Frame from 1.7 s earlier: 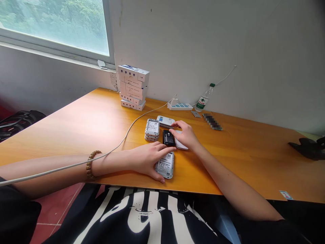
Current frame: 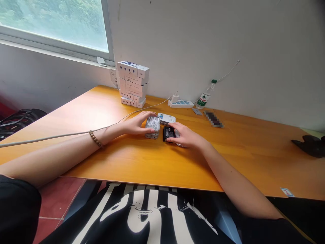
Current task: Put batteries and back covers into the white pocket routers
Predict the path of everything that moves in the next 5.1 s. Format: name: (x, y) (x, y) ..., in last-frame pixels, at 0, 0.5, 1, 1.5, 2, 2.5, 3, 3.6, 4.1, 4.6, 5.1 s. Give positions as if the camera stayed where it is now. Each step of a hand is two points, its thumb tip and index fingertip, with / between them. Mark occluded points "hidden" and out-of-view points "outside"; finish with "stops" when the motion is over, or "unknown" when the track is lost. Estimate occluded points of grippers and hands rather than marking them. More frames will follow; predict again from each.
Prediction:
white pocket router: (167, 118) (166, 118) (168, 115) (165, 119) (159, 130) (166, 147) (168, 158) (165, 155) (164, 154) (166, 155) (166, 160)
white back cover: hidden hidden hidden hidden hidden hidden hidden hidden (171, 154) (174, 155) (184, 129)
left hand: (154, 131)/(157, 117) (153, 138)/(157, 117) (154, 139)/(158, 117) (154, 136)/(157, 118) (168, 146)/(160, 115) (172, 169)/(176, 137) (170, 178)/(173, 153) (166, 170)/(169, 152) (164, 170)/(166, 149) (167, 172)/(170, 145) (164, 181)/(173, 154)
right hand: (167, 139)/(165, 125) (169, 124)/(168, 115) (170, 120)/(169, 112) (170, 129)/(171, 119) (166, 137)/(176, 141) (174, 168)/(169, 159) (174, 171)/(156, 153) (167, 168)/(160, 138) (170, 167)/(157, 140) (169, 154)/(165, 143) (187, 127)/(187, 123)

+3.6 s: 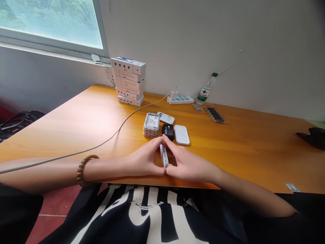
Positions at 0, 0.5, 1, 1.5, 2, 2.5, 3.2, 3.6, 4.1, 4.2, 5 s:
white pocket router: (164, 155) (163, 154) (164, 154) (165, 160) (165, 160) (166, 159) stops
black battery: hidden hidden hidden (167, 159) (165, 158) (166, 157) (168, 156) (168, 156) (169, 157) (169, 156) (170, 127)
white back cover: hidden (167, 156) (171, 157) (183, 127) (182, 133) (181, 134) (179, 133) stops
left hand: (166, 169)/(168, 151) (164, 169)/(165, 148) (167, 171)/(169, 144) (164, 181)/(172, 153) (161, 181)/(173, 150) (162, 180)/(173, 150) (164, 179)/(173, 136) (165, 180)/(173, 135) (164, 180)/(174, 133) (164, 180)/(173, 132) (164, 181)/(170, 153)
right hand: (166, 167)/(158, 137) (169, 166)/(155, 139) (168, 153)/(164, 141) (187, 124)/(187, 120) (186, 128)/(189, 126) (185, 134)/(186, 131) (167, 147)/(167, 150) (164, 146)/(166, 147) (162, 144)/(173, 147) (166, 152)/(170, 147) (171, 121)/(173, 119)

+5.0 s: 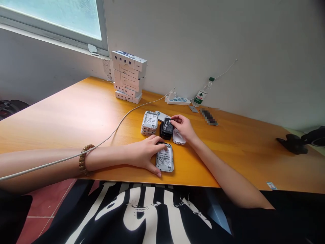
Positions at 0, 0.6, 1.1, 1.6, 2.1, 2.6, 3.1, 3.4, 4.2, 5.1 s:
white pocket router: (165, 157) (168, 156) (151, 109) (151, 117) (152, 117) (151, 114) stops
white pocket router: (162, 117) (162, 117) (162, 117) (162, 117) (162, 117) (162, 117) (162, 117) (163, 115) (163, 104) (159, 160)
left hand: (161, 180)/(167, 152) (161, 174)/(174, 146) (150, 119)/(149, 103) (150, 126)/(153, 109) (150, 127)/(152, 107) (146, 136)/(150, 100) (146, 136)/(151, 102) (147, 134)/(151, 102) (153, 129)/(148, 91) (156, 182)/(165, 149)
right hand: (169, 120)/(171, 119) (166, 138)/(163, 122) (167, 137)/(163, 122) (167, 138)/(163, 121) (166, 139)/(163, 121) (166, 140)/(163, 121) (173, 117)/(172, 117) (162, 119)/(160, 114) (163, 103)/(164, 99) (166, 143)/(160, 113)

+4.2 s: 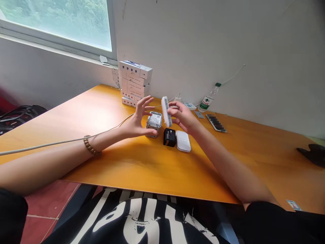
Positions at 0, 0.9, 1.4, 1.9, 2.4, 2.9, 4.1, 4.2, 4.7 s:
white pocket router: (166, 112) (161, 169) (165, 169) (165, 165) (165, 158) (166, 158) (167, 157) (167, 157) (168, 159)
black battery: (170, 135) (171, 135) (166, 129) stops
white back cover: (183, 140) (183, 140) (183, 140) (184, 140) (179, 133) stops
left hand: (156, 136)/(151, 98) (157, 192)/(168, 157) (157, 190)/(169, 160) (158, 186)/(171, 156) (159, 177)/(170, 147) (164, 177)/(170, 138) (168, 174)/(168, 143) stops
right hand: (166, 110)/(167, 106) (169, 150)/(164, 119) (164, 141)/(157, 118) (185, 151)/(179, 122) (180, 144)/(174, 120) (169, 170)/(160, 143) (170, 172)/(160, 146) (170, 171)/(160, 146) (161, 155)/(158, 149)

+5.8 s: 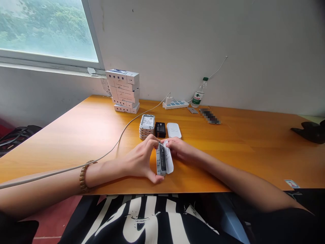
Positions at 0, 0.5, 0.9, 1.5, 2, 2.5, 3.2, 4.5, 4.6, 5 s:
white pocket router: (160, 160) (161, 157) (165, 160) (164, 159) (165, 158) (166, 161) (166, 159) (146, 119) stops
black battery: (162, 158) (163, 156) (165, 158) (164, 157) (165, 156) (166, 156) (172, 132) (161, 127) stops
white back cover: (169, 158) (177, 130) (174, 128) (173, 130) stops
left hand: (162, 179)/(157, 150) (164, 173)/(163, 146) (161, 178)/(165, 150) (159, 178)/(166, 150) (161, 177)/(165, 141) (161, 177)/(167, 141) (161, 176)/(168, 150) (145, 127)/(143, 113) (145, 127)/(143, 114) (145, 126)/(145, 115)
right hand: (162, 147)/(159, 150) (180, 126)/(175, 121) (176, 122)/(172, 118) (172, 137)/(171, 122) (165, 148)/(164, 149) (160, 144)/(163, 148) (170, 126)/(172, 122) (162, 123)/(159, 123) stops

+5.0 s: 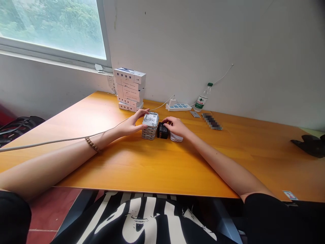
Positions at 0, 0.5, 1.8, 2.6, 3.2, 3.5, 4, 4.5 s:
white pocket router: (150, 120) (150, 119) (150, 119) (150, 119) (150, 119) (150, 119) (150, 120) (164, 153)
black battery: (163, 129) (162, 128) (162, 128) (162, 128) (162, 128) (162, 128) (163, 127) (171, 117)
left hand: (148, 126)/(149, 115) (141, 112)/(144, 112) (143, 123)/(145, 120) (143, 124)/(145, 119) (144, 124)/(145, 121) (143, 108)/(143, 107) (154, 129)/(155, 117) (166, 171)/(178, 147)
right hand: (164, 124)/(162, 123) (176, 116)/(174, 117) (178, 122)/(176, 122) (178, 122)/(176, 122) (178, 122)/(176, 122) (177, 119)/(174, 119) (161, 135)/(158, 124) (170, 123)/(167, 114)

